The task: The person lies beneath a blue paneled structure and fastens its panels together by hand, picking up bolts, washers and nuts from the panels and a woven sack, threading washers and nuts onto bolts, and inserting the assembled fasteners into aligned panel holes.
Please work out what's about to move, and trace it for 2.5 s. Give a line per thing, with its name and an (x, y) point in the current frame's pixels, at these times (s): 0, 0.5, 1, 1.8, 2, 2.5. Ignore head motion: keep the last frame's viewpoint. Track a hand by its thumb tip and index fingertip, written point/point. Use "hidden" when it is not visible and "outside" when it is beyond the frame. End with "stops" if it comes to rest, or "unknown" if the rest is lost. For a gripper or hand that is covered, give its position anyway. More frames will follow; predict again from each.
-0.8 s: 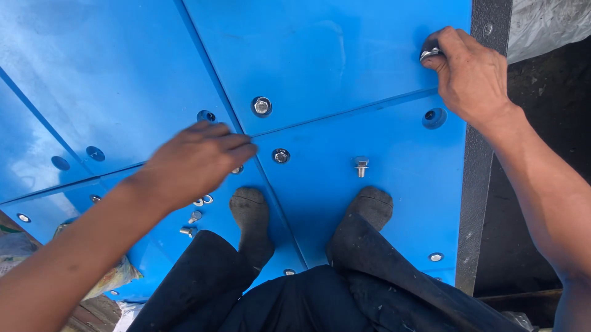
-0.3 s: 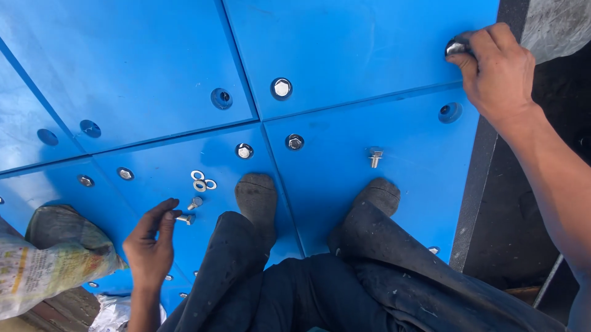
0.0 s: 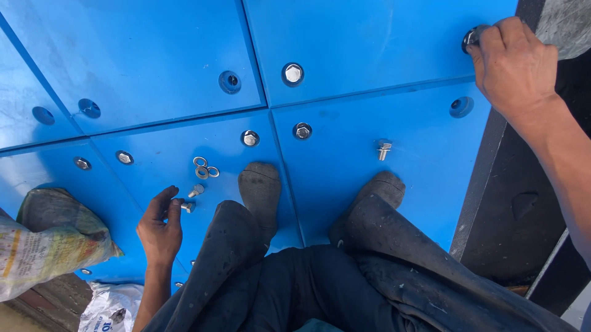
silver hex bolt with washer: (471, 40) (474, 32) (477, 24) (466, 33) (473, 23) (478, 27)
left hand: (177, 201)/(173, 189) (180, 192)/(177, 181) (183, 180)/(182, 169) (166, 176)/(167, 167) (162, 177)/(162, 167) (150, 191)/(145, 180)
right hand: (473, 48)/(487, 41) (476, 36)/(504, 41) (485, 30)/(494, 13) (463, 40)/(491, 29) (470, 39)/(501, 42) (476, 32)/(508, 26)

